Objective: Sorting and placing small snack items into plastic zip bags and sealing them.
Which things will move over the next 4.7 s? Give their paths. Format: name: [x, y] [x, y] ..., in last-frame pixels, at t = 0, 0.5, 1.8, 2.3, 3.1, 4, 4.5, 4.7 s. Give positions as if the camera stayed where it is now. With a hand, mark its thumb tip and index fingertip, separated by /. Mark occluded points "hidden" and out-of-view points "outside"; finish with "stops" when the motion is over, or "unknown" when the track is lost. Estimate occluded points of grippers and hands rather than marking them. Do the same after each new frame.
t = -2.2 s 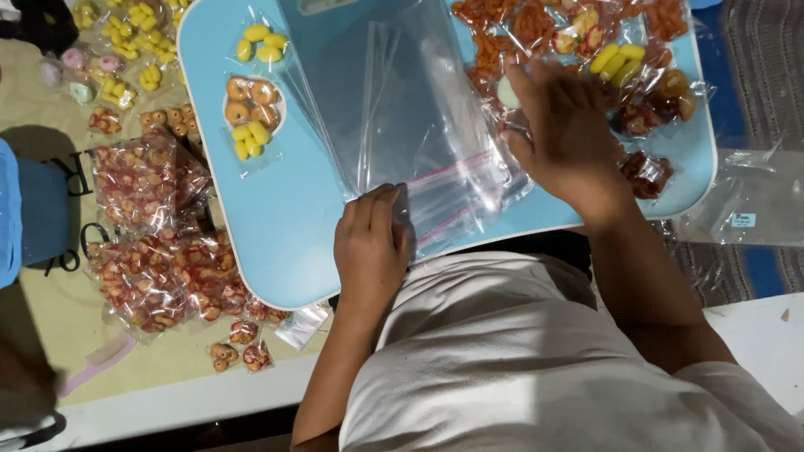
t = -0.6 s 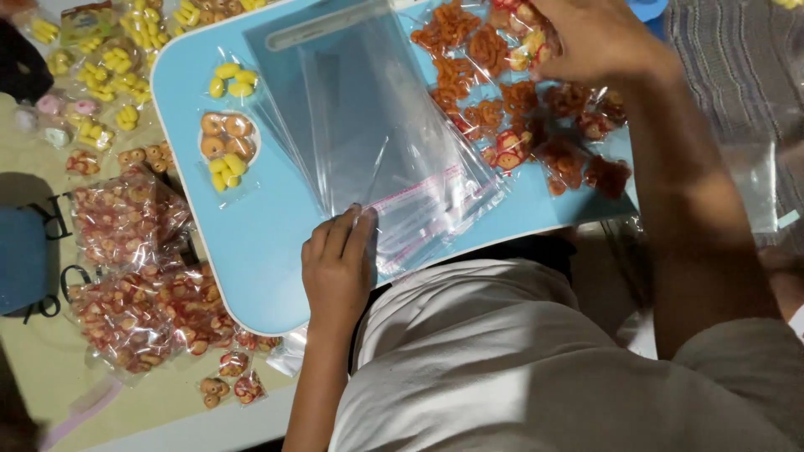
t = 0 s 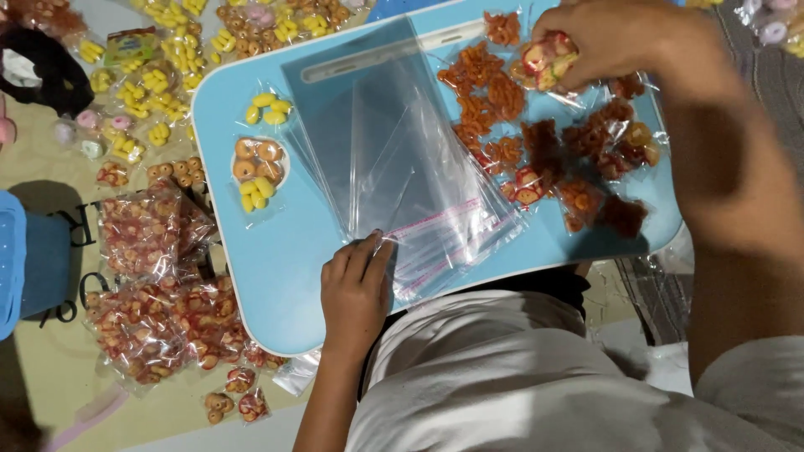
orange snack packet: [502, 28] [502, 28] [502, 28] [502, 28] [502, 28] [502, 28] [367, 154] [411, 159]
orange snack packet: [504, 95] [504, 95] [504, 95] [504, 95] [425, 234] [371, 189] [347, 177] [383, 188]
clear plastic zip bag: [392, 161] [392, 161] [392, 161] [392, 172] [415, 198] [410, 193] [396, 183] [413, 178]
left hand: [374, 266]/[390, 243] [377, 254]/[388, 238] [390, 249]/[415, 219] [385, 252]/[403, 226] [386, 264]/[397, 224] [402, 276]/[409, 230] [394, 270]/[402, 230] [386, 282]/[407, 233]
right hand: [567, 84]/[540, 43] [479, 99]/[488, 63] [483, 173]/[479, 155] [526, 127]/[513, 129] [438, 254]/[419, 249] [397, 235]/[383, 195] [372, 227]/[362, 177] [408, 233]/[396, 201]

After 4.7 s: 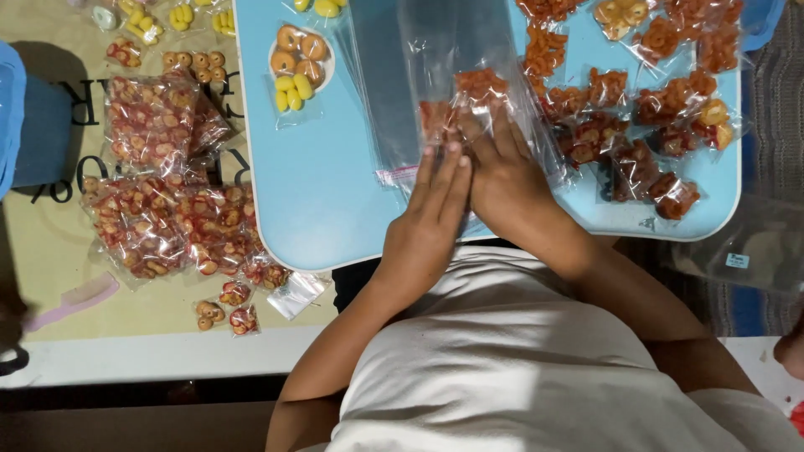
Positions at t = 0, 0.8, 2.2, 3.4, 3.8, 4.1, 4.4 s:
orange snack packet: [481, 87] [445, 58] [432, 50] [432, 50] [432, 50] [427, 46] [437, 43]
orange snack packet: [436, 119] [403, 93] [404, 127] [407, 101] [407, 99] [406, 96] [406, 91]
clear plastic zip bag: [471, 113] [460, 110] [457, 135] [459, 115] stops
left hand: [426, 216]/[467, 164] [502, 217]/[477, 179] [394, 175]/[367, 90] [583, 183]/[579, 174] [456, 134]/[403, 76] [432, 137]/[373, 75] [434, 142]/[381, 77]
right hand: [459, 170]/[455, 131] [418, 149]/[416, 97] [441, 157]/[433, 126] [420, 149]/[429, 95] [427, 134]/[424, 81] [435, 147]/[429, 91] [422, 165]/[410, 128]

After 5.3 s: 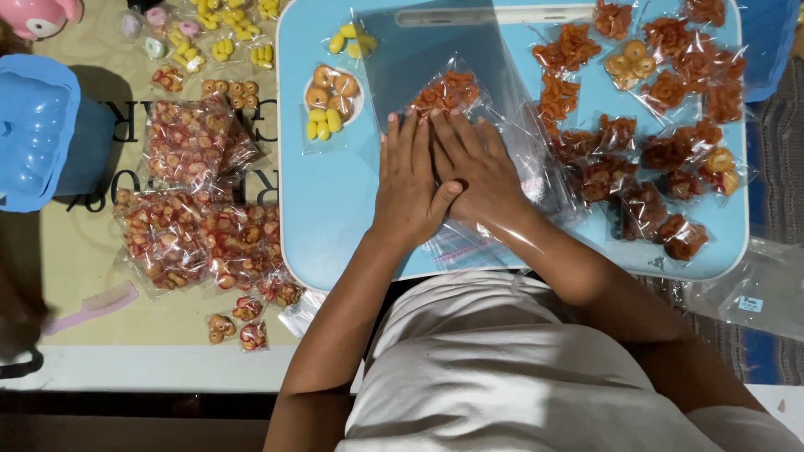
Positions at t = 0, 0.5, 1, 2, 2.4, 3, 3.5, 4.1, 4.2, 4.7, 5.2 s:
orange snack packet: [558, 97] [558, 97] [563, 90] [541, 229] [528, 224] [478, 189] [465, 155] [435, 147] [431, 141] [426, 138] [434, 132]
clear plastic zip bag: [480, 153] [485, 160] [485, 159] [481, 170] [483, 164] [472, 158] [470, 158] [466, 145] [469, 139] [476, 161] [483, 168]
left hand: [464, 185]/[422, 119] [461, 180]/[427, 131] [480, 246]/[471, 220] [507, 231]/[503, 231] [506, 222]/[498, 224] [475, 202]/[461, 177] [416, 186]/[408, 150] [528, 215]/[523, 173] [518, 203]/[521, 177] [517, 226]/[502, 169] [468, 195]/[430, 142]
right hand: [432, 179]/[425, 131] [535, 280]/[498, 261] [576, 96]/[561, 94] [563, 251]/[550, 245] [549, 238]/[538, 231] [501, 213]/[490, 200] [491, 181]/[483, 150] [480, 169]/[464, 145] [482, 172]/[464, 139] [456, 173]/[445, 134] [516, 250]/[488, 215]

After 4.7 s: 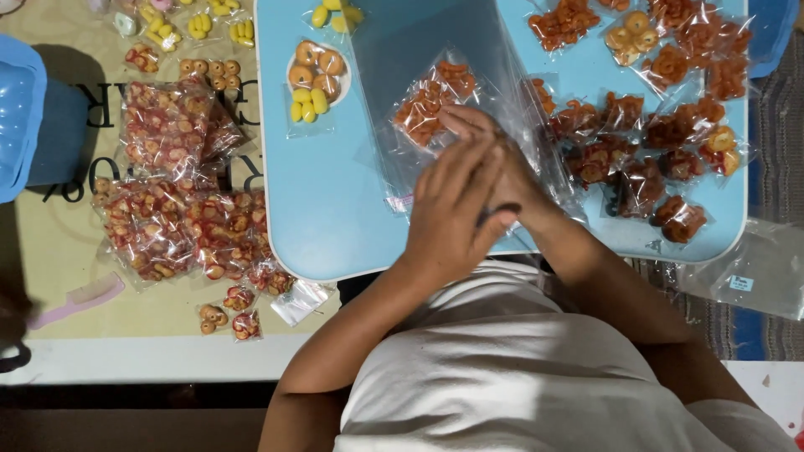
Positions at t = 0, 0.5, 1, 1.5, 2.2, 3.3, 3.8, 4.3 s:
orange snack packet: [573, 18] [573, 18] [575, 8] [616, 59] [617, 228] [436, 152] [429, 149] [413, 150]
clear plastic zip bag: [471, 144] [478, 152] [483, 152] [490, 152] [488, 142] [472, 152] stops
left hand: [514, 213]/[499, 152] [463, 180]/[422, 124] [481, 201]/[456, 134] [494, 205]/[483, 142] [519, 229]/[519, 224] [566, 237]/[560, 229] [442, 187]/[385, 132] [439, 190]/[395, 138]
right hand: [451, 157]/[438, 116] [513, 237]/[484, 201] [594, 55]/outside [633, 68]/[626, 29] [644, 225]/[670, 186] [463, 160]/[438, 131] [448, 152]/[444, 135] [453, 160]/[434, 134]

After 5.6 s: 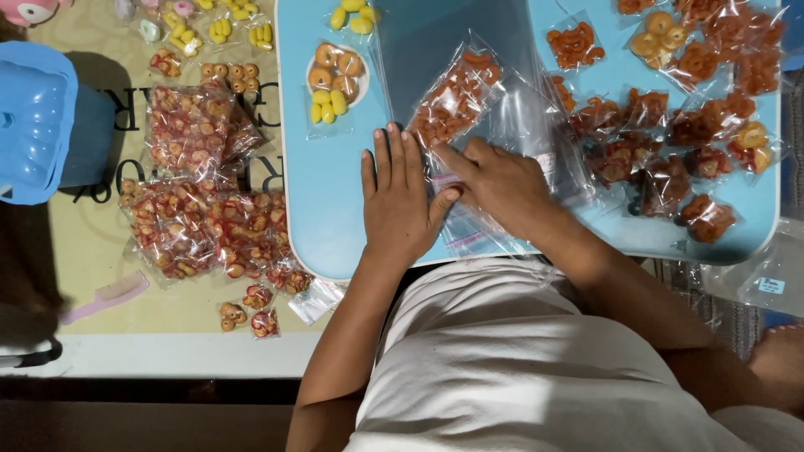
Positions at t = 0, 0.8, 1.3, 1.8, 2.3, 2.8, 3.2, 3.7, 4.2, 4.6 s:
orange snack packet: [634, 5] [634, 5] [634, 5] [634, 5] outside [718, 62] [666, 210] [604, 216] [548, 222] [533, 208]
clear plastic zip bag: [494, 148] [496, 151] [503, 150] [498, 144] [506, 147] [509, 145] [513, 148] [505, 139] [502, 145] [495, 143]
left hand: [461, 191]/[409, 135] [463, 189]/[412, 138] [464, 193]/[411, 134] [461, 182]/[426, 136] [492, 198]/[467, 141] [524, 243]/[512, 224] [528, 227]/[515, 225] [539, 224]/[523, 226] [545, 226]/[538, 225] [547, 235]/[540, 228]
right hand: [451, 192]/[438, 146] [463, 186]/[451, 145] [461, 186]/[445, 147] [538, 236]/[497, 213] [627, 2]/outside [749, 64]/[752, 18] [687, 237]/[687, 204] [572, 229]/[544, 216] [566, 226]/[552, 221] [540, 217]/[532, 207]

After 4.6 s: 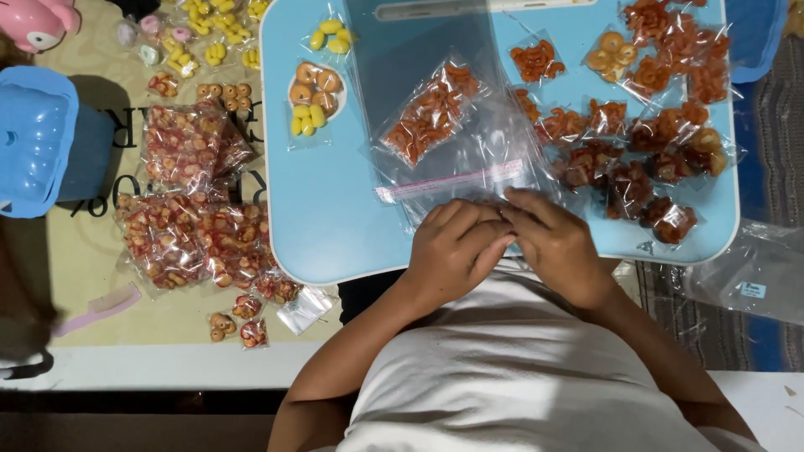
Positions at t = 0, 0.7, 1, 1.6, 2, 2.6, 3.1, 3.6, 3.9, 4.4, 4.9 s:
orange snack packet: [502, 213] [464, 192] [483, 193] [442, 157] [417, 157] [432, 142] [429, 145] [429, 145] [429, 145] hidden hidden
clear plastic zip bag: [465, 153] [469, 161] [464, 158] [471, 159] [468, 161] [475, 164] [476, 166] [473, 166] [470, 161] [473, 167] [476, 164]
left hand: [513, 237]/[508, 231] [437, 201]/[400, 149] [437, 201]/[400, 149] [421, 202]/[391, 144] [401, 201]/[382, 146] [458, 237]/[422, 154] [454, 228]/[429, 156] [454, 226]/[433, 159] [497, 240]/[497, 149] [507, 177]/[509, 126] [494, 184]/[482, 118]
right hand: [510, 222]/[504, 213] [501, 217]/[473, 189] [499, 200]/[495, 179] [497, 172]/[480, 152] [455, 177]/[437, 156] [455, 185]/[435, 169] [449, 195]/[435, 184] [478, 221]/[447, 203] [534, 252]/[503, 235] [531, 256]/[506, 241] [711, 32]/[719, 11]

